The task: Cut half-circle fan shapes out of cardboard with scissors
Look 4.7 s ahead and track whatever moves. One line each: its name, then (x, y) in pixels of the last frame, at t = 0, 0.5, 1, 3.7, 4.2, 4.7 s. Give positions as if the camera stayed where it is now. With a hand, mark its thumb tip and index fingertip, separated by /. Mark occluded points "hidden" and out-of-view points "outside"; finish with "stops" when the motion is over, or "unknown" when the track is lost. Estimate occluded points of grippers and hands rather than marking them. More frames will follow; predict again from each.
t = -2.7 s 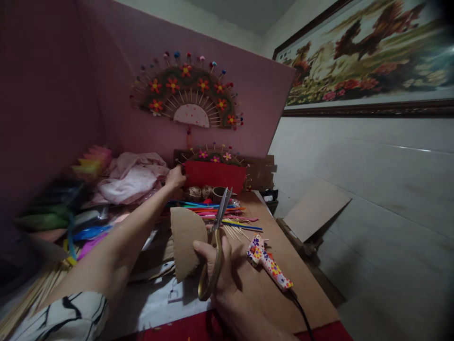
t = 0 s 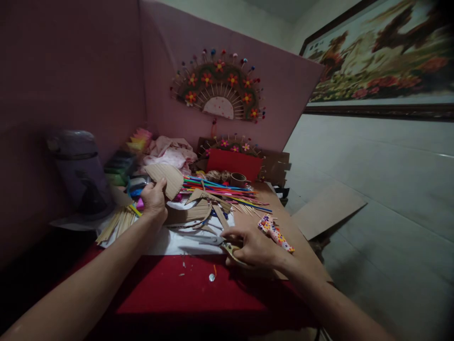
gold-handled scissors: (223, 246) (218, 251) (218, 251) (218, 251) (216, 249) (213, 213)
right hand: (233, 253)/(220, 240) (224, 212)/(223, 216) (218, 199)/(216, 197) (320, 223)/(320, 223) (242, 256)/(231, 246) (235, 224)/(228, 212)

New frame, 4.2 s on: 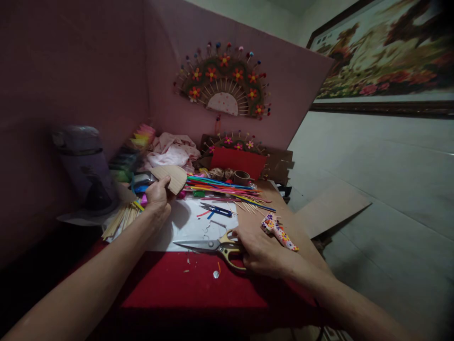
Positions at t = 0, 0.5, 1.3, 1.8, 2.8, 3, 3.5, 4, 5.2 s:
gold-handled scissors: (221, 246) (217, 211) (222, 211) stops
half-circle cardboard piece: (170, 178) (169, 178) (200, 183) (214, 192) (233, 186) (231, 187) (219, 195) (216, 198) (226, 199)
half-circle cardboard piece: hidden hidden hidden (207, 194) (199, 189) (200, 189) (203, 191) (205, 196) (197, 192)
left hand: (170, 178)/(168, 178) (169, 177)/(167, 178) (200, 186)/(197, 184) (206, 190)/(208, 198) (195, 188)/(193, 192) (197, 189)/(193, 193) (207, 194)/(205, 196) (212, 197)/(211, 199) (198, 190)/(194, 184)
right hand: (246, 254)/(235, 244) (239, 222)/(232, 210) (214, 193)/(214, 193) (219, 199)/(219, 193) (238, 194)/(238, 196) (238, 193)/(239, 198) (229, 196)/(230, 197) (227, 197)/(228, 199) (239, 209)/(237, 198)

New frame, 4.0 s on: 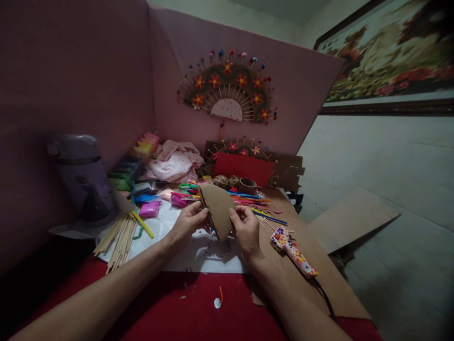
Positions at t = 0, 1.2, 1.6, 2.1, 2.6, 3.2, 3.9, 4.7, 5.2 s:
half-circle cardboard piece: (219, 209) (230, 210) (240, 190) (219, 206) stops
half-circle cardboard piece: (206, 207) (197, 203) (200, 197) (204, 200) (203, 203) hidden hidden hidden hidden
left hand: (213, 209)/(213, 210) (198, 201)/(193, 194) (203, 201)/(200, 201) (213, 209)/(212, 216) (218, 215)/(215, 218) (216, 211)/(212, 218) (213, 211)/(213, 214) (212, 208)/(213, 214) (210, 205)/(212, 213)
right hand: (231, 208)/(232, 210) (244, 222)/(242, 210) (243, 203)/(245, 205) (225, 211)/(227, 215) (222, 213)/(223, 215) (225, 210)/(225, 211) (225, 212)/(223, 210) (225, 214)/(225, 211) (227, 211)/(226, 214)

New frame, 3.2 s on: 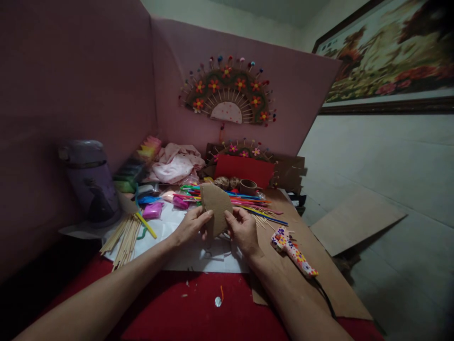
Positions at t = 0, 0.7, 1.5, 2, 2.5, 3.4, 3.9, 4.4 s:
left hand: (216, 211)/(213, 219) (214, 211)/(214, 215) (213, 209)/(214, 215) (210, 205)/(212, 213) (210, 206)/(214, 210) (211, 206)/(210, 217) (208, 204)/(212, 213) (209, 209)/(209, 212)

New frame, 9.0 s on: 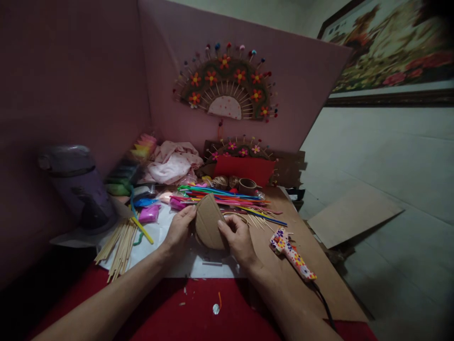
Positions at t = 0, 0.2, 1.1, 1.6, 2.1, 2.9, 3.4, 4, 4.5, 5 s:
half-circle cardboard piece: (211, 224) (209, 223) (211, 222) (241, 193) (247, 206) (252, 225) stops
bunch of colorful pipe cleaners: (226, 198) (226, 198) (226, 198) (226, 198) (226, 198) (226, 198) (226, 198) (222, 196) (228, 183) (219, 157)
left hand: (203, 207)/(204, 209) (202, 205)/(207, 207) (203, 207)/(202, 205) (197, 204)/(195, 205) (199, 207)/(198, 207) (205, 210)/(205, 220) (209, 202)/(215, 201) (222, 203)/(229, 192) (213, 186)/(221, 182) (206, 170)/(211, 165)
right hand: (218, 222)/(221, 227) (217, 223)/(220, 224) (219, 222)/(218, 217) (251, 194)/(250, 194) (256, 203)/(253, 203) (236, 205)/(227, 208) (155, 300)/(150, 295) (156, 294)/(157, 283) (152, 292)/(160, 280) (146, 295)/(159, 280)

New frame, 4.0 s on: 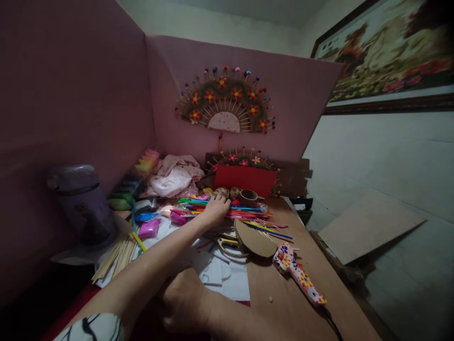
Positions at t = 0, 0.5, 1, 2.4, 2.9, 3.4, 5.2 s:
bunch of colorful pipe cleaners: (223, 208) (228, 195) (219, 170) (226, 212) stops
left hand: (223, 215)/(230, 204) (214, 199)/(222, 194) (206, 183)/(211, 178) (185, 161)/(189, 161) unknown
right hand: (152, 317)/(154, 304) (148, 315)/(157, 301) (141, 318)/(157, 301) (144, 321)/(154, 304) (144, 320)/(157, 306) (146, 316)/(154, 305) (148, 308)/(154, 302)

